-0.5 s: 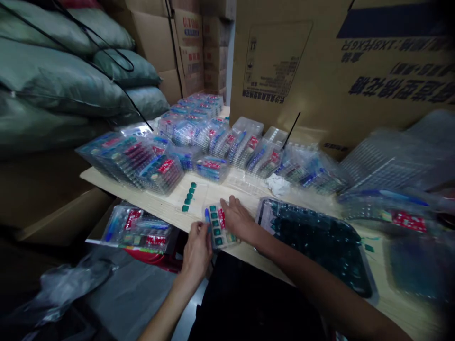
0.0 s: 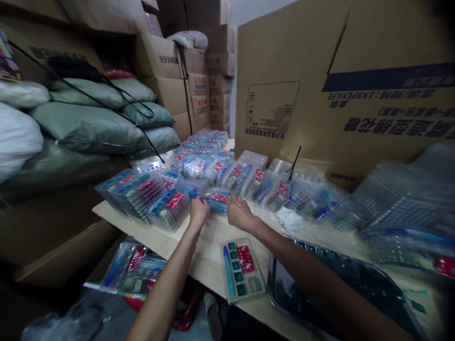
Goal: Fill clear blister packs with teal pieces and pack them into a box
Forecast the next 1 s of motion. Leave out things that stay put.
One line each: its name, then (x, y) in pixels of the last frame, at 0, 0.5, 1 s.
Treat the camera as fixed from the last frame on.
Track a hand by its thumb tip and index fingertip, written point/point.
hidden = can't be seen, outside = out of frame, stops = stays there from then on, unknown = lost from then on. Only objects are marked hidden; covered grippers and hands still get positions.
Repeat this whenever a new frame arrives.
clear blister pack with red beads and blue pen: (218, 198) (221, 206) (236, 220)
left hand: (205, 199)/(206, 198) (210, 201)/(201, 197) (220, 214)/(217, 206)
right hand: (232, 213)/(225, 198) (230, 221)/(224, 214) (243, 247)/(236, 235)

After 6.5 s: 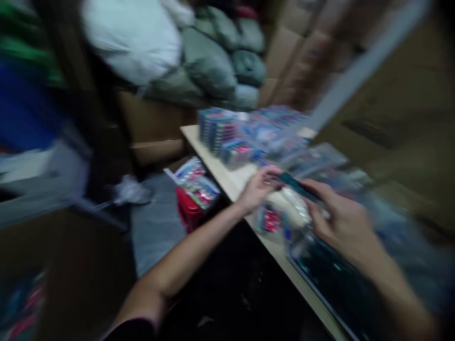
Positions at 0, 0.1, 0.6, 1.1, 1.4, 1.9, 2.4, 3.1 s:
clear blister pack with red beads and blue pen: (272, 222) (272, 222) (275, 220) (273, 213) (276, 217) (274, 215) (281, 213) (271, 211)
clear blister tray with five teal pieces: hidden (297, 182) (281, 212) (281, 208) (285, 217) (304, 213) (296, 189) (285, 212)

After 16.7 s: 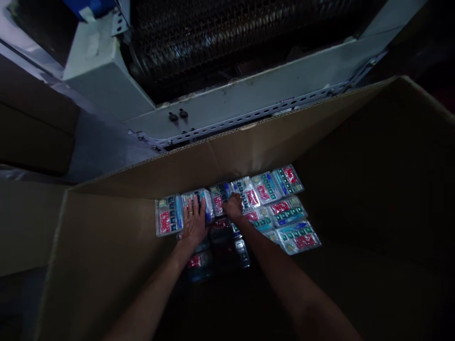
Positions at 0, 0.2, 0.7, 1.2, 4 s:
left hand: (208, 223)/(204, 200) (209, 225)/(206, 202) (196, 234)/(185, 208) (168, 234)/(166, 213) (197, 228)/(196, 215)
right hand: (226, 205)/(230, 197) (226, 203)/(229, 197) (234, 202)/(229, 195) (160, 217)/(171, 213) (204, 206)/(203, 195)

